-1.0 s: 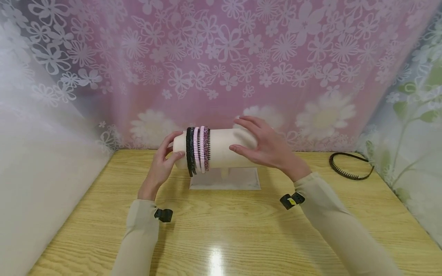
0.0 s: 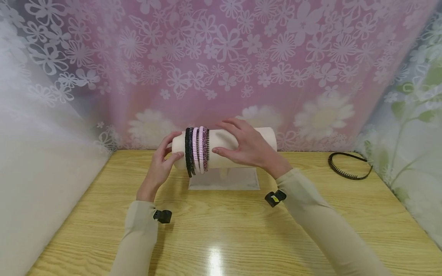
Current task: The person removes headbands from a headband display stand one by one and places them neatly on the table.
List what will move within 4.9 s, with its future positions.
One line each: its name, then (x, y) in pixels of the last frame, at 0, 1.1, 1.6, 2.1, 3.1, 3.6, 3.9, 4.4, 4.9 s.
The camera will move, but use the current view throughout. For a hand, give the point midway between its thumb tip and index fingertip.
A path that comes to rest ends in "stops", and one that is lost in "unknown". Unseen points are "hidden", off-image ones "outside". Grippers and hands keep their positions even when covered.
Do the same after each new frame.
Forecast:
purple patterned headband: (206, 149) (205, 148) (206, 148) (206, 148) (212, 148) (217, 148) (219, 149) (223, 148) (229, 149)
right hand: (220, 138) (209, 138) (208, 139) (208, 138) (213, 139) (215, 139) (218, 139) (223, 139) (227, 139)

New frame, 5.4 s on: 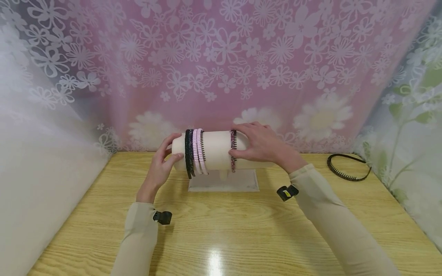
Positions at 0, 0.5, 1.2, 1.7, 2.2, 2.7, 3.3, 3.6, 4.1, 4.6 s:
purple patterned headband: (233, 150) (238, 149) (243, 149) (246, 149) (250, 149) (254, 149) (257, 149) (259, 149) (262, 149) (264, 148)
right hand: (233, 140) (239, 141) (245, 141) (248, 141) (252, 142) (254, 142) (256, 142) (258, 142) (261, 142) (264, 141)

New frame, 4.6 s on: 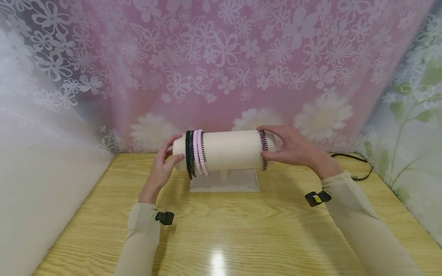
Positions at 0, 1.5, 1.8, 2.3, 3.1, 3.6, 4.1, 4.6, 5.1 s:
purple patterned headband: (264, 149) (272, 147) (274, 148) (275, 147) (281, 146) (289, 151) (293, 153) (299, 156) (303, 160)
right hand: (264, 142) (272, 141) (274, 141) (277, 141) (282, 145) (289, 150) (293, 153) (300, 159) (303, 165)

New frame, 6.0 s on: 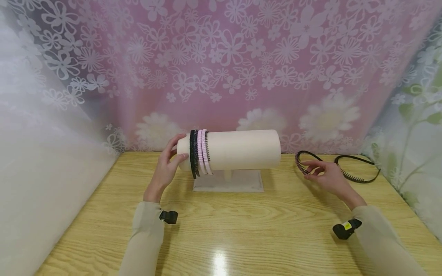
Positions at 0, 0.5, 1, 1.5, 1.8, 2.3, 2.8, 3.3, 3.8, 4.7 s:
right hand: (307, 170) (306, 172) (307, 172) (307, 172) (307, 171) (312, 167) (315, 162) (314, 157) (309, 151) (293, 147)

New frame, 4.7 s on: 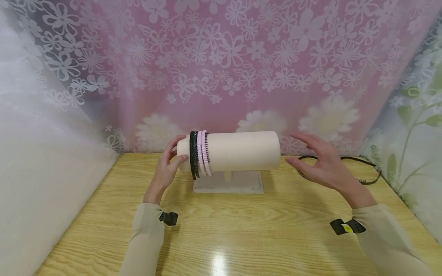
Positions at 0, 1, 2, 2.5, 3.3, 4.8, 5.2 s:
right hand: (293, 148) (272, 142) (247, 142) (236, 142) (221, 143) (208, 145) (209, 145)

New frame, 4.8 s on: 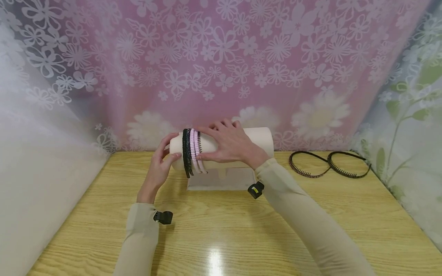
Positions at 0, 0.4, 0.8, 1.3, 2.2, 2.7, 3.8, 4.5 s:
light pink toothed headband: (197, 151) (199, 151) (200, 152) (205, 151) (216, 152) (218, 152) (225, 152) (229, 151)
right hand: (201, 143) (203, 142) (204, 142) (208, 142) (218, 142) (219, 142) (227, 141) (232, 141)

